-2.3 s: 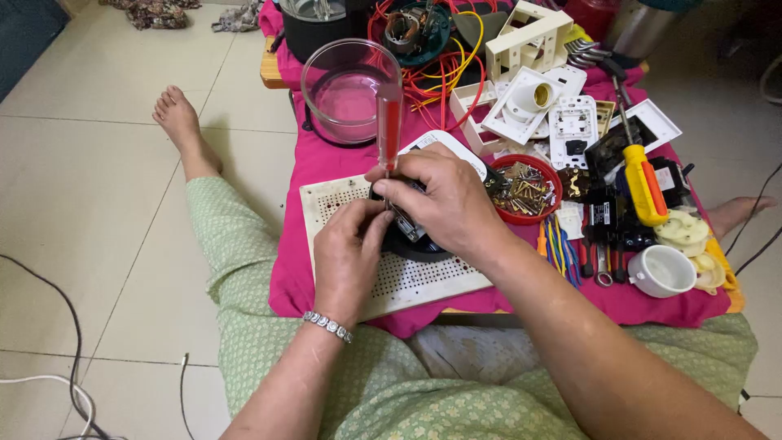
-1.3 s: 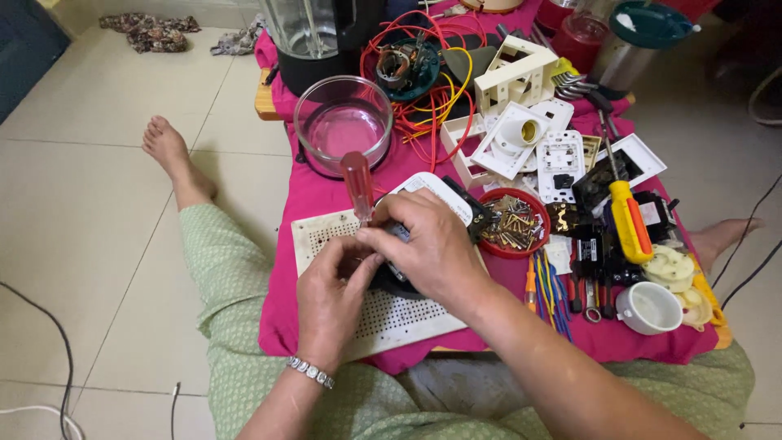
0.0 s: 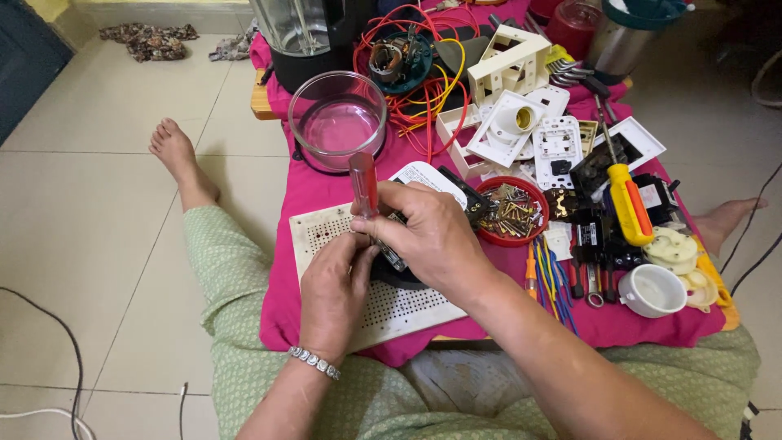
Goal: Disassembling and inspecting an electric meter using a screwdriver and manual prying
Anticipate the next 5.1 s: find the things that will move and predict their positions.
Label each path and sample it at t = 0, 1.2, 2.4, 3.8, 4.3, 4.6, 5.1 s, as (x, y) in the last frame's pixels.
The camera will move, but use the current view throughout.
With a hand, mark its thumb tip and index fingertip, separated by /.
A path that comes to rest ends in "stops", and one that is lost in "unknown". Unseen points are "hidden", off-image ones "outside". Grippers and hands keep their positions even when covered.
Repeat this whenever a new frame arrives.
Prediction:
red-handled screwdriver: (367, 205) (488, 154) (473, 175) (578, 233) (528, 298) (524, 293) (503, 284)
black electric meter with white faceplate: (411, 232) (417, 225) (412, 224) (418, 190) stops
left hand: (376, 250)/(372, 250) (349, 255)/(351, 255) (380, 262)/(365, 268) (371, 216)/(383, 211) stops
right hand: (359, 224)/(359, 209) (531, 149)/(527, 159) (477, 206)/(478, 206) (637, 199)/(597, 209) (571, 321)/(569, 312) (565, 318)/(564, 306) (536, 308)/(541, 298)

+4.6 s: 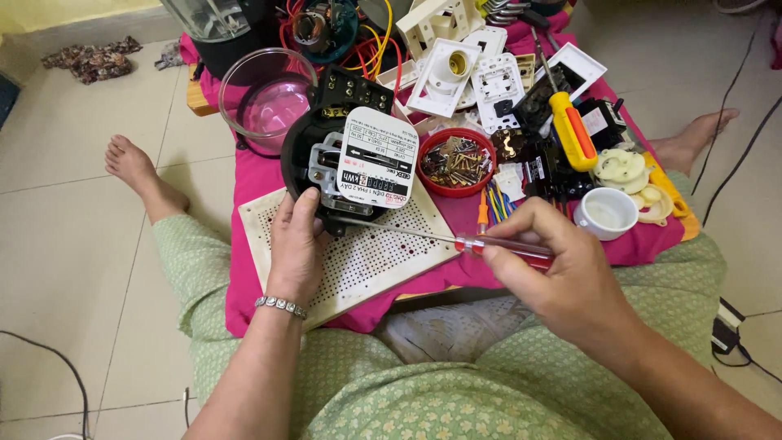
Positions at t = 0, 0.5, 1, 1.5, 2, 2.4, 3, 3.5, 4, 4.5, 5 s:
red-handled screwdriver: (455, 241) (436, 236) (429, 236) (428, 236) (427, 234) (428, 235) (427, 234) (427, 237) (424, 246) stops
right hand: (496, 257)/(493, 246) (469, 253)/(473, 243) (462, 251)/(468, 241) (463, 250)/(467, 242) (461, 247)/(467, 239) (463, 248)/(467, 240) (462, 248)/(468, 239) (461, 252)/(465, 242) (456, 270)/(461, 251) (442, 262)/(437, 235) (434, 258)/(423, 240)

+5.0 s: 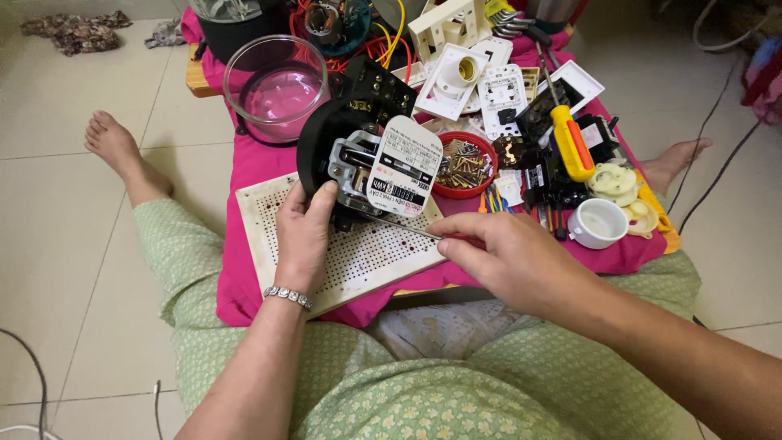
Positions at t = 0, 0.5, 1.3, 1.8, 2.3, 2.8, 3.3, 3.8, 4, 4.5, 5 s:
red-handled screwdriver: (430, 235) (430, 234) (440, 222) (439, 217) (431, 235) (429, 244) (431, 247) (582, 205) (512, 168) (483, 167) (483, 172)
black electric meter with white faceplate: (370, 155) (365, 151) (353, 144) (356, 146) (368, 155) (374, 157) (374, 155) (354, 153) (355, 163) (396, 206) (390, 185)
left hand: (335, 183)/(332, 177) (328, 181)/(326, 179) (315, 182)/(326, 177) (317, 183)/(326, 175) (331, 191)/(334, 179) (335, 193)/(335, 179) (335, 192)/(336, 181) (310, 180)/(326, 189) (303, 175)/(311, 196) (332, 183)/(345, 203) (317, 165)/(340, 179)
right hand: (446, 251)/(433, 233) (446, 251)/(431, 233) (461, 234)/(444, 217) (458, 227)/(446, 220) (448, 244)/(430, 231) (443, 252)/(427, 245) (444, 248)/(425, 248) (606, 196)/(573, 210) (529, 209)/(517, 179) (488, 201)/(490, 168) (490, 192)/(489, 163)

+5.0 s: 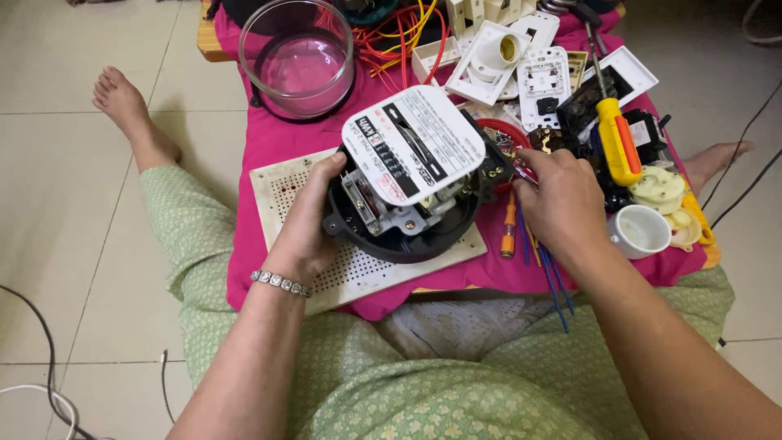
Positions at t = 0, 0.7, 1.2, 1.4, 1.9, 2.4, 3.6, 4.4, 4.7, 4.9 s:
red-handled screwdriver: (511, 164) (504, 146) (510, 156) stops
black electric meter with white faceplate: (413, 174) (408, 183) (427, 227) (414, 199) (365, 194) (361, 190) (325, 211) stops
left hand: (339, 149)/(360, 165) (330, 155)/(355, 171) (364, 161)/(391, 202) (293, 153)/(347, 192) (309, 164)/(313, 163) (299, 161)/(299, 156) (231, 161)/(274, 163) (257, 179)/(271, 179) stops
right hand: (519, 187)/(520, 155) (517, 126)/(505, 125) (482, 197)/(468, 209) (476, 183)/(456, 199) (406, 180)/(405, 193) (404, 180)/(410, 206) (373, 219)/(386, 195) (377, 203)/(384, 198) (366, 211)/(384, 197) (366, 209)/(382, 196)

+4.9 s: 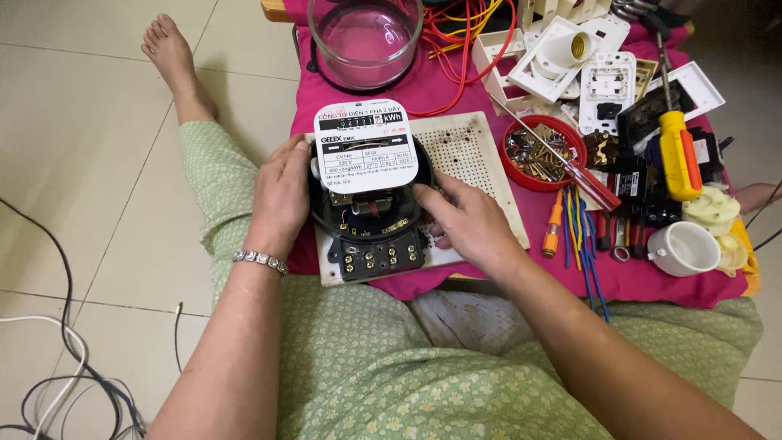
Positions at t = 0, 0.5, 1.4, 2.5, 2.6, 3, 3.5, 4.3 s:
left hand: (304, 147)/(316, 150) (306, 146)/(317, 145) (229, 126)/(270, 126) (324, 93)/(343, 137) (327, 93)/(341, 139) (340, 96)/(346, 135) (349, 94)/(344, 130) (307, 113)/(303, 160)

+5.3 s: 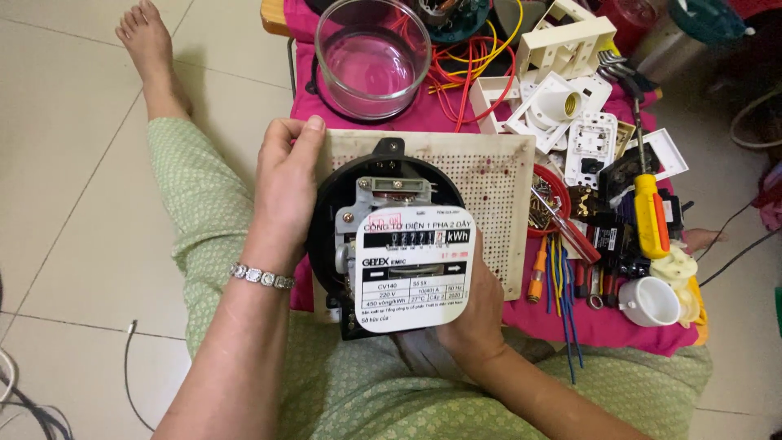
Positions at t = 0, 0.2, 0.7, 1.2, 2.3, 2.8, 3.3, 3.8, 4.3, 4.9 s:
black electric meter with white faceplate: (397, 248) (400, 259) (417, 266) (410, 272) (412, 274) (414, 274) (412, 275) (411, 268) (407, 249) (403, 223)
cream perforated plastic board: (464, 202) (475, 203) (481, 192) (481, 196) (489, 186) (494, 183) (490, 184) (481, 178) (474, 174) (469, 178)
left hand: (314, 125)/(319, 142) (318, 126)/(325, 138) (338, 139)/(344, 135) (372, 146)/(358, 122) (406, 161)/(394, 137) (403, 154)/(393, 140) (410, 171)/(393, 140) (371, 121)/(357, 87) (330, 197)/(327, 140) (346, 164)/(333, 135)
right hand: (426, 279)/(460, 220) (430, 285)/(467, 218) (442, 286)/(492, 218) (443, 290)/(486, 221) (488, 241)/(476, 202) (467, 236)/(469, 192) (468, 231)/(469, 191) (467, 226)/(469, 187) (462, 201)/(458, 164) (461, 208)/(457, 175)

